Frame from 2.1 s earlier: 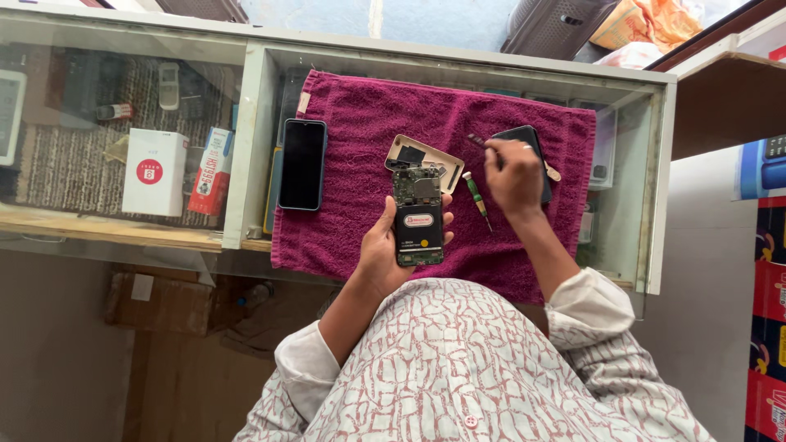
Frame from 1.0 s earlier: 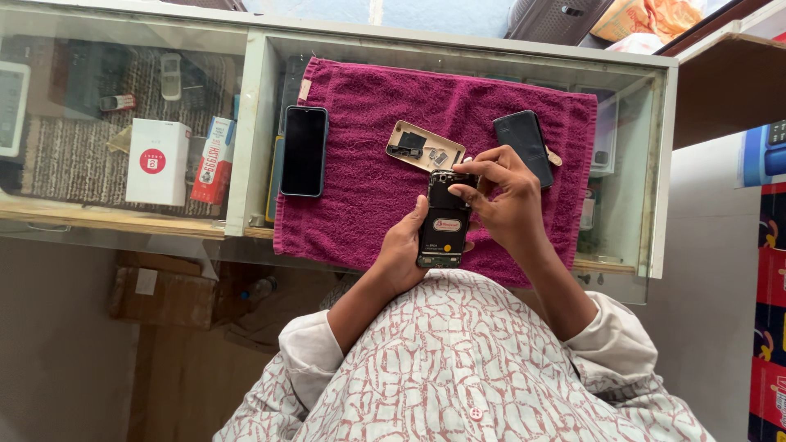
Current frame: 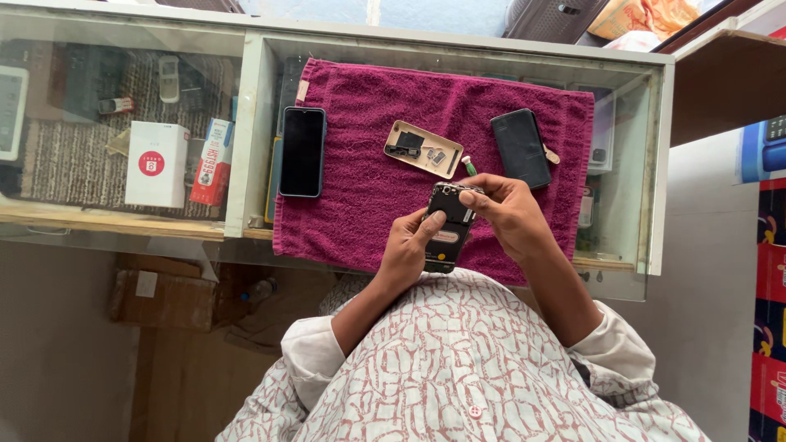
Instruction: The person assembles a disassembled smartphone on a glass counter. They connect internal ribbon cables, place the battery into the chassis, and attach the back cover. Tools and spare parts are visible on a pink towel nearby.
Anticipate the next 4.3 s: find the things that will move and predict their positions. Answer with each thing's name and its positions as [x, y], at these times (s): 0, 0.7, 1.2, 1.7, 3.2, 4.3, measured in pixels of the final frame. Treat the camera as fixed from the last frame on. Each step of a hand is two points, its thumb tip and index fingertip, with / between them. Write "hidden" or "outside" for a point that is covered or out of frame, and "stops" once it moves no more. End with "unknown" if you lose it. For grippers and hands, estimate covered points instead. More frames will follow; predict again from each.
opened smartphone chassis with battery: [447, 230] [442, 226] [444, 232] [443, 231] [433, 225] [420, 235]
black motherboard cover plate: [452, 204] [447, 216] [449, 222] [442, 205] [407, 230] [408, 261]
left hand: [438, 215]/[456, 218] [442, 213]/[444, 211] [442, 218]/[443, 210] [430, 195]/[435, 201] [413, 214]/[415, 217] [414, 225]/[421, 218]
right hand: [465, 196]/[459, 190] [453, 219]/[451, 206] [468, 215]/[462, 208] [461, 205]/[458, 203] [458, 214]/[456, 207] [442, 205]/[439, 207]

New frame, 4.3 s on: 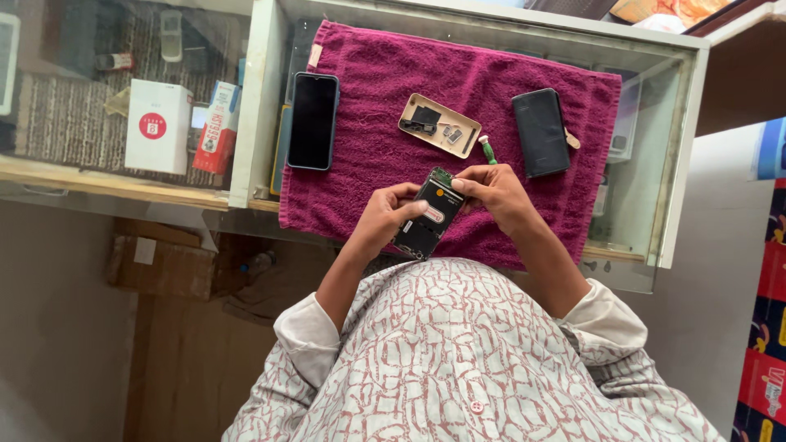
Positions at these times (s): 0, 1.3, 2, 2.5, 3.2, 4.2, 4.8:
opened smartphone chassis with battery: [430, 214] [447, 217] [468, 225] [469, 224] [429, 222] [430, 215] [450, 220]
black motherboard cover plate: [416, 241] [441, 241] hidden hidden [432, 254] [433, 247] [446, 252]
small black speaker module: [418, 128] [418, 128] [418, 128] [418, 128] [418, 128] [469, 121] [456, 175]
left hand: [425, 204]/[432, 196] [435, 190]/[448, 189] [460, 216]/[471, 198] [465, 217]/[469, 203] [416, 180]/[427, 183] [415, 181]/[430, 179] [431, 183]/[452, 182]
right hand: [455, 183]/[451, 186] [475, 187]/[469, 181] [504, 208]/[501, 195] [495, 212]/[499, 201] [458, 147]/[453, 150] [482, 131]/[477, 121] [474, 175]/[463, 164]

